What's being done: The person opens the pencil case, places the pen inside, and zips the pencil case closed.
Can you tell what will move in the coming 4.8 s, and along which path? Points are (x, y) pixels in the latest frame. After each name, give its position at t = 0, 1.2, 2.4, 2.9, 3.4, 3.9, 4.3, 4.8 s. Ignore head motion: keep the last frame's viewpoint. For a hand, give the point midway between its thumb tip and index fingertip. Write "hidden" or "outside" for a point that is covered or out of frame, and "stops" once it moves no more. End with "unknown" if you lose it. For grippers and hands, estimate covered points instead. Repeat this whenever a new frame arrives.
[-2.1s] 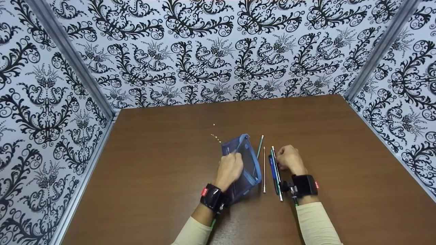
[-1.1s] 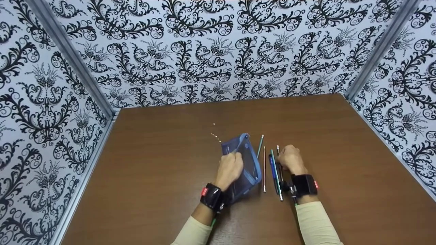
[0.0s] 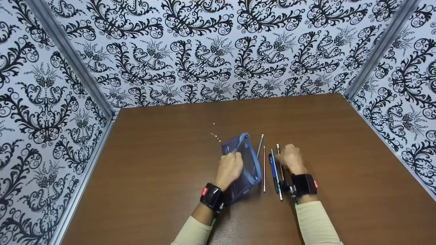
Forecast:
black pencil with white end: (281, 168) (279, 164) (278, 161) (276, 159) (276, 156) (275, 153) (275, 149) (275, 146)
right hand: (280, 161) (278, 154) (278, 151) (278, 149) (279, 146) (279, 143) (279, 140) (280, 138)

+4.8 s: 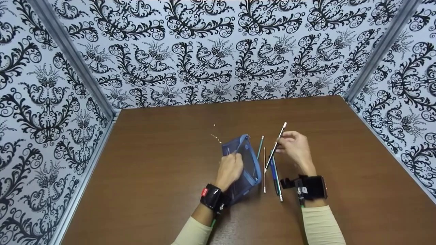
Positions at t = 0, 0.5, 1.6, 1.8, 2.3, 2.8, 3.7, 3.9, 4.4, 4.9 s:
black pencil with white end: (275, 147) (275, 146) (268, 147) (267, 148) (265, 149) (263, 150) (260, 151) (259, 151) (256, 153) (254, 155)
right hand: (281, 139) (281, 139) (274, 140) (273, 140) (270, 141) (268, 142) (264, 145) (262, 146) (258, 148) (256, 150)

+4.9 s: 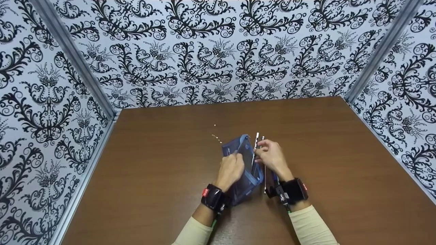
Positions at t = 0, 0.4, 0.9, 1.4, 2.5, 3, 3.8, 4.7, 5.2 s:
black pencil with white end: (254, 155) (252, 157) (252, 158) (252, 159) (255, 174) (257, 172) (255, 172) (250, 166) (247, 170)
right hand: (257, 150) (256, 152) (255, 153) (254, 154) (266, 151) (275, 156) (270, 153) (261, 147) (255, 149)

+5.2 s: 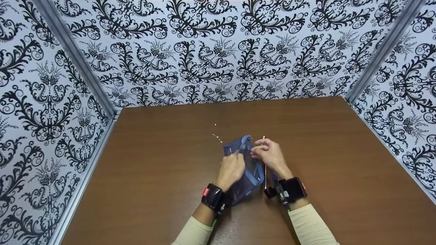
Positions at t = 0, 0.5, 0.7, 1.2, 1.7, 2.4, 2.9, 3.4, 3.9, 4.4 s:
right hand: (256, 149) (255, 151) (256, 151) (257, 152) (264, 151) (271, 149) (275, 150) (279, 158) (281, 163) (279, 165)

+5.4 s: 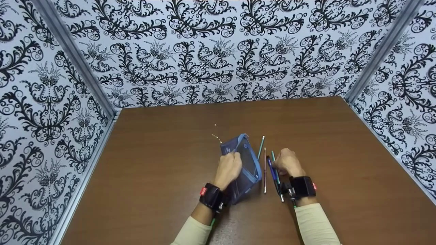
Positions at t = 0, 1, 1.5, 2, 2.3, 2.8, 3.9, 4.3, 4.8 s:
teal pencil with white eraser: (278, 176) (279, 174) (279, 170) (279, 168) (278, 167) (278, 166) (277, 161) (277, 159) (278, 157)
right hand: (277, 169) (277, 166) (279, 161) (277, 158) (278, 157) (278, 155) (279, 150) (280, 149) (282, 147)

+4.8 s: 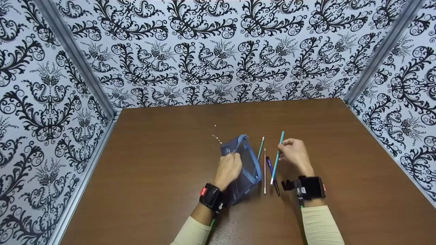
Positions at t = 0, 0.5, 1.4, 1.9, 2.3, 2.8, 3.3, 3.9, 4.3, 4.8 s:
teal pencil with white eraser: (277, 158) (279, 154) (279, 150) (279, 149) (279, 147) (278, 147) (275, 147) (271, 149) (268, 149) (266, 150)
right hand: (281, 147) (284, 145) (286, 141) (285, 141) (285, 141) (285, 140) (283, 140) (278, 141) (274, 142) (272, 143)

